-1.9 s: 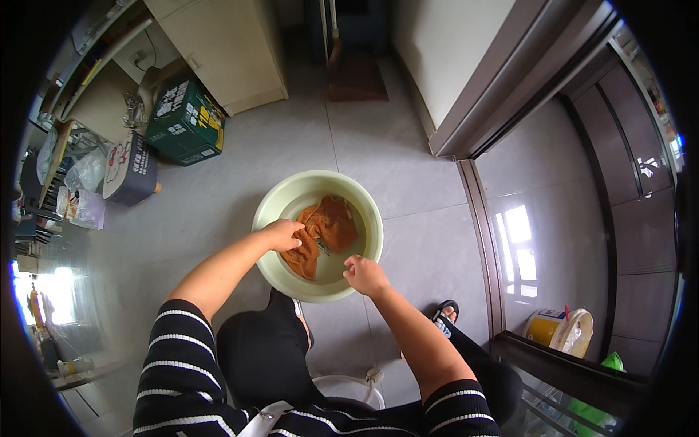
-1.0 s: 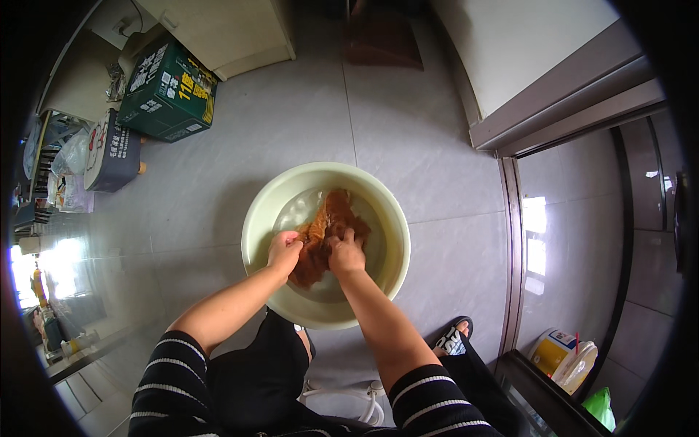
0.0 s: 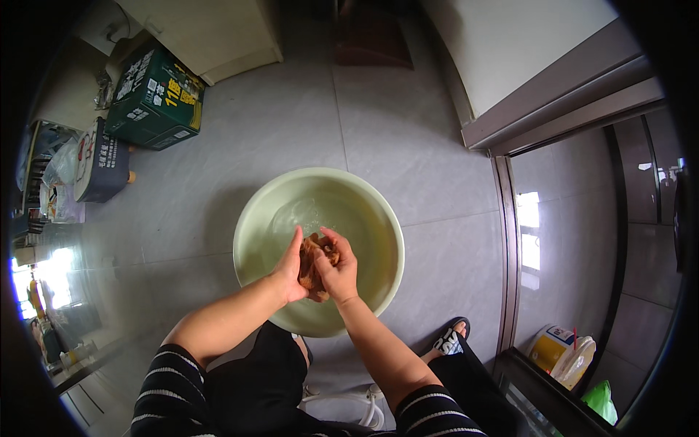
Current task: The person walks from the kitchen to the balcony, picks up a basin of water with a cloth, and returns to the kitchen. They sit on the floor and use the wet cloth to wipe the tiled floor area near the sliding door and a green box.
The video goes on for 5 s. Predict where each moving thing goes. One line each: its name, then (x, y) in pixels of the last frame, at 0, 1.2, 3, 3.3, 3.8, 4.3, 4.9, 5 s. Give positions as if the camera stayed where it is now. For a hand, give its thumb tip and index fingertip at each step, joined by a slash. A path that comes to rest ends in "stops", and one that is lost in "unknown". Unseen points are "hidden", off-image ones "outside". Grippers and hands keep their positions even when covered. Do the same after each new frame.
orange-brown cloth: (313, 264) (330, 259) (333, 233) (365, 234) (477, 232) (466, 226) (457, 225) (459, 226)
pale green plastic basin: (319, 251) (319, 251) (319, 251) (319, 251) (319, 251) (317, 249) (265, 228) (252, 218)
left hand: (302, 228)/(330, 243) (320, 241)/(320, 230) (312, 231)/(317, 215) (307, 213)/(320, 216) (446, 205)/(432, 203) (404, 283)/(404, 262) (336, 269)/(336, 257) (322, 255)/(322, 243)
right hand: (317, 250)/(324, 231) (334, 242)/(334, 237) (354, 243)/(367, 212) (385, 235)/(395, 220) (530, 225)/(542, 231) (470, 261)/(487, 240) (446, 218)/(479, 213) (445, 217)/(479, 213)

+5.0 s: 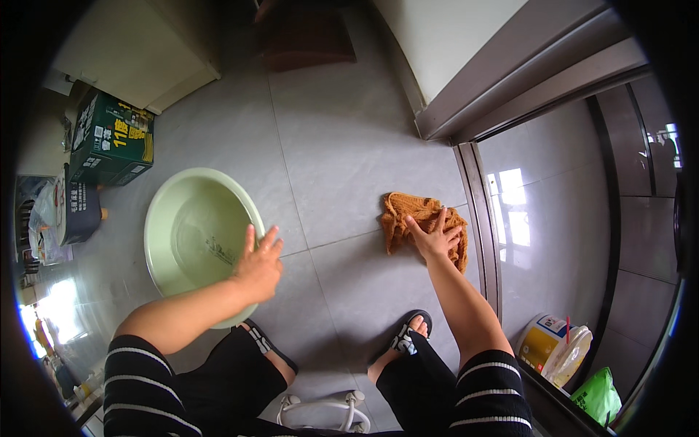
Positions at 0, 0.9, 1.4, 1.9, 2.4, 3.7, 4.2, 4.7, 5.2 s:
orange-brown cloth: (423, 226) (338, 201) (408, 248) (379, 142) (449, 112) (435, 139) (443, 131) (413, 154) (451, 175)
pale green plastic basin: (204, 247) (192, 228) stops
left hand: (271, 277)/(272, 265) (303, 262)/(285, 201) stops
right hand: (404, 219)/(445, 208) (344, 229)/(320, 205) (390, 244)/(418, 233) (367, 151)/(375, 131) (433, 128)/(431, 106) (424, 147)/(425, 126) (440, 136)/(438, 109) (395, 167)/(400, 150) (430, 169)/(445, 159)

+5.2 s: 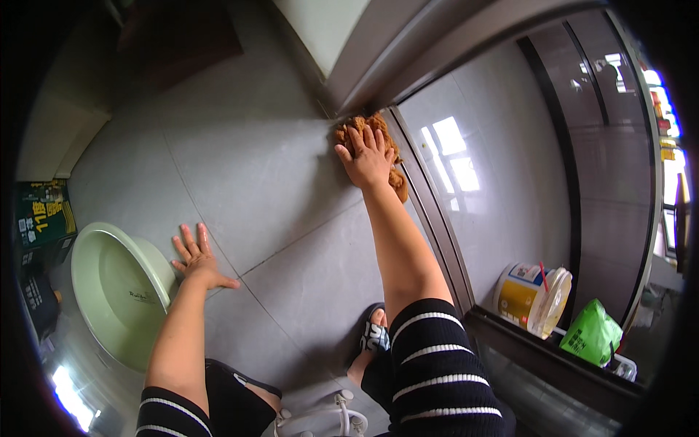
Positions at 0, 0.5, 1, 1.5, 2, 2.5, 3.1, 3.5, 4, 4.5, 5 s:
orange-brown cloth: (372, 150) (440, 291) (313, 227) (422, 324) (408, 279) (355, 251) (432, 339) (402, 302) (287, 372) (276, 352) (390, 332)
left hand: (238, 286)/(197, 225) (269, 293)/(254, 227) (278, 298)/(266, 233) (279, 297)/(267, 232) (278, 297)/(267, 231) (275, 296)/(262, 231) (277, 297)/(268, 231) (274, 295)/(265, 229) (244, 323)/(245, 280) (222, 335)/(234, 303) (229, 345)/(234, 302)
right hand: (347, 148)/(362, 133) (429, 282)/(441, 283) (295, 238)/(304, 217) (403, 306)/(420, 304) (391, 286)/(403, 276) (321, 257)/(336, 240) (439, 338)/(447, 337) (389, 303)/(405, 297) (273, 392)/(275, 373) (269, 373)/(266, 352) (380, 333)/(398, 322)

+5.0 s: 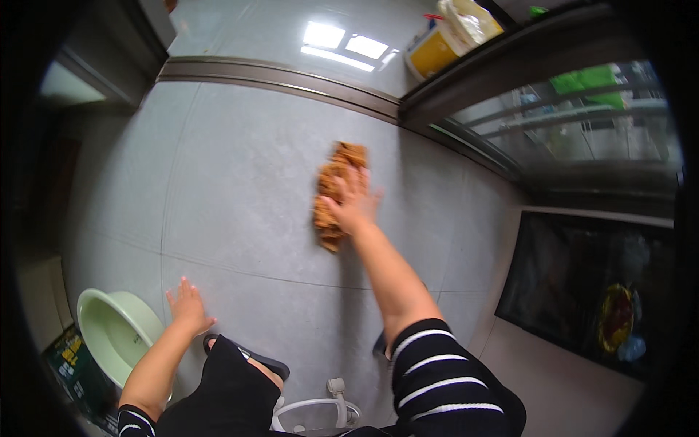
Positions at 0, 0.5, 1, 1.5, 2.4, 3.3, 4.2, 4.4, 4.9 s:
orange-brown cloth: (339, 194) (371, 199) (469, 193) (490, 200) (485, 197) (498, 197) (530, 204) stops
left hand: (214, 322)/(192, 282) (327, 268)/(287, 210) (330, 265)/(280, 212) (328, 266)/(281, 210) (448, 227)/(455, 175) (473, 207)/(489, 194) (520, 199)/(529, 195) (484, 196)/(494, 188) (473, 199)/(484, 190)
right hand: (327, 203)/(339, 179) (343, 216)/(349, 194) (463, 184)/(473, 180) (490, 192)/(502, 194) (483, 185)/(494, 183) (479, 217)/(489, 224) unknown

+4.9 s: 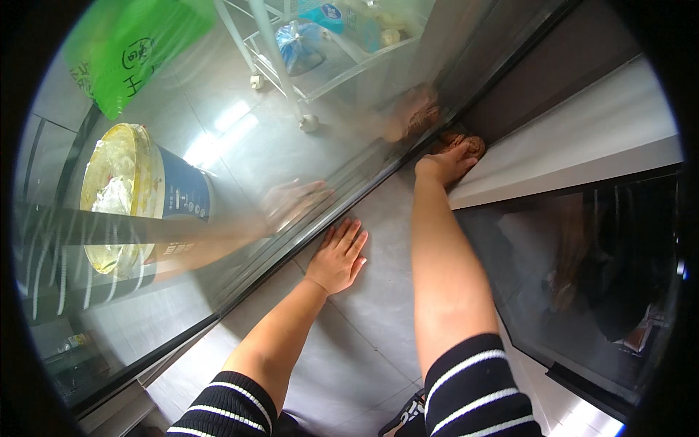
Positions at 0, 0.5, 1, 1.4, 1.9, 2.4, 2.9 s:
orange-brown cloth: (461, 150) (422, 179) (460, 140) (453, 145) (388, 211) (442, 156) (399, 205)
right hand: (444, 152)/(466, 137) (387, 201)/(394, 190) (441, 151)/(461, 137) (425, 155)/(438, 151) (378, 225)/(395, 213) (412, 172)/(426, 167) (368, 219)/(384, 191)

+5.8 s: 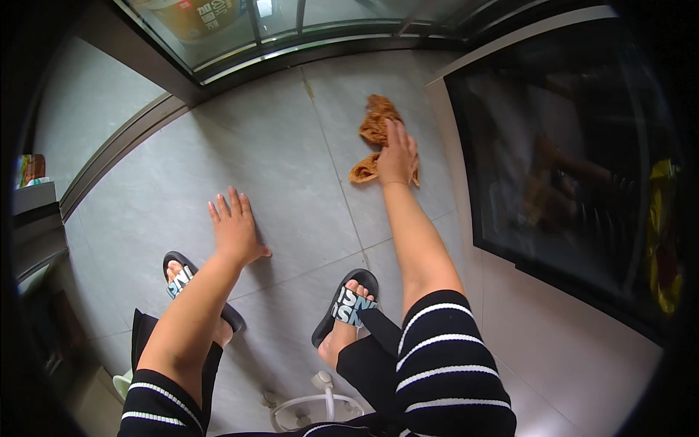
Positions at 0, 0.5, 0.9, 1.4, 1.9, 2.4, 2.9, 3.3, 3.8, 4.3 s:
orange-brown cloth: (381, 139) (443, 293) (303, 239) (278, 272) (282, 274) (277, 265) (364, 197) (182, 241) (263, 248) (328, 213)
left hand: (266, 253)/(240, 195) (268, 250)/(243, 192) (247, 245)/(229, 195) (160, 331)/(131, 298) (185, 381)/(159, 357) (197, 369)/(181, 350) (208, 366)/(185, 342) (210, 368)/(186, 343) (228, 344)/(203, 316) (240, 350)/(211, 323)
right hand: (386, 154)/(383, 129) (450, 273)/(462, 267) (300, 250)/(295, 233) (288, 268)/(277, 240) (309, 279)/(313, 249) (278, 286)/(265, 254) (357, 212)/(366, 183) (190, 250)/(171, 240) (269, 271)/(253, 249) (342, 242)/(328, 217)

